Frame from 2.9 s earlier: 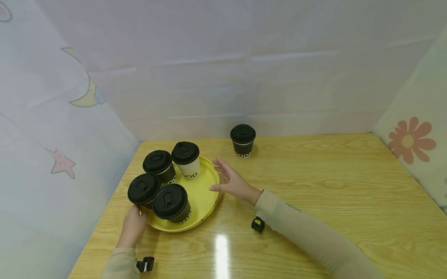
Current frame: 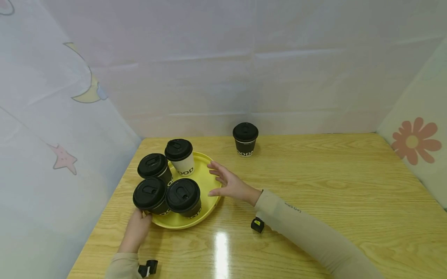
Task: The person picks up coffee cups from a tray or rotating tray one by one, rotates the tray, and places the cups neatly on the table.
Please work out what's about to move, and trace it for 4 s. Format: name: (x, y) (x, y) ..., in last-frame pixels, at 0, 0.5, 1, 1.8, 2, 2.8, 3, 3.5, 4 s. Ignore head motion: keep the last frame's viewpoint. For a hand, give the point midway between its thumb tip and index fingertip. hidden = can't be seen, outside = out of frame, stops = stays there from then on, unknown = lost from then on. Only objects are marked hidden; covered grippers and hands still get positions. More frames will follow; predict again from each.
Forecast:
black lidded coffee cup: hidden (189, 195) (192, 193) (195, 190) (196, 189) (196, 189) (197, 188) (204, 179) (218, 172)
right hand: (213, 176) (212, 178) (210, 181) (207, 184) (205, 185) (200, 191) (200, 190) (206, 178) (218, 170)

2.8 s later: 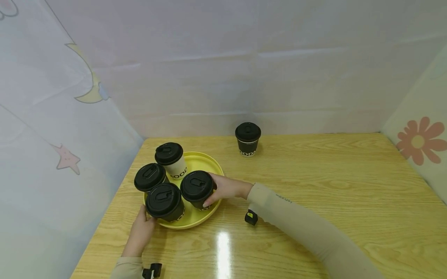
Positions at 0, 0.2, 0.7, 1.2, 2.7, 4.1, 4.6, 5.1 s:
black lidded coffee cup: (198, 190) (199, 189) (206, 179) (220, 172) (261, 157) (279, 148) (281, 146) (282, 145)
right hand: (202, 192) (202, 190) (208, 179) (220, 171) (258, 156) (282, 145) (285, 142) (285, 141)

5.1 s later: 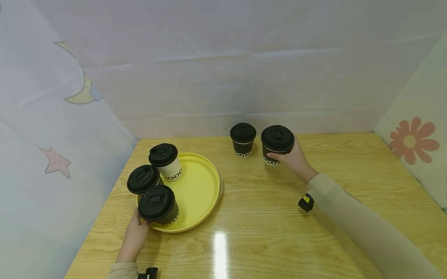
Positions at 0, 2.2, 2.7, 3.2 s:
black lidded coffee cup: (277, 145) (270, 139) stops
right hand: (281, 142) (274, 135) stops

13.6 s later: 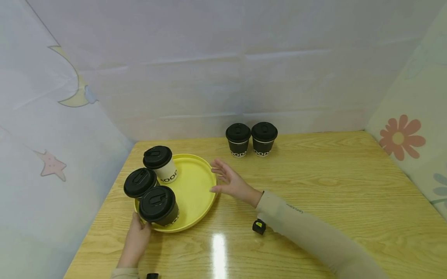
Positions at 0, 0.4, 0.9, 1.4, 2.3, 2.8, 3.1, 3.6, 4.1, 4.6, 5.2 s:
black lidded coffee cup: (159, 206) (165, 207) (169, 206) (170, 205) (177, 203) (180, 202) (179, 202) (179, 202) (178, 202) (182, 197) (200, 181)
black lidded coffee cup: (142, 184) (142, 190) (143, 193) (144, 194) (146, 199) stops
white coffee cup with black lid: (160, 164) (156, 166) (154, 168) (153, 168) (149, 172) stops
right hand: (217, 173) (213, 175) (211, 177) (207, 180) (201, 185) (196, 191) (191, 196) (186, 201) (184, 204) (187, 198) (202, 180)

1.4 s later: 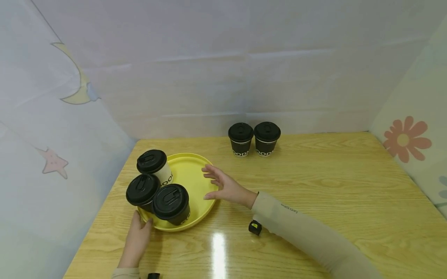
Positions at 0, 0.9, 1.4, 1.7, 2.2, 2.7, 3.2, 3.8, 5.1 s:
black lidded coffee cup: (172, 205) (179, 202) (181, 201) (181, 201) (181, 202) (180, 201) (184, 196) (202, 180) (251, 159)
left hand: (145, 214) (152, 217) stops
right hand: (209, 180) (203, 185) (198, 191) (193, 195) (187, 201) (185, 203) (189, 198) (205, 180) (252, 157)

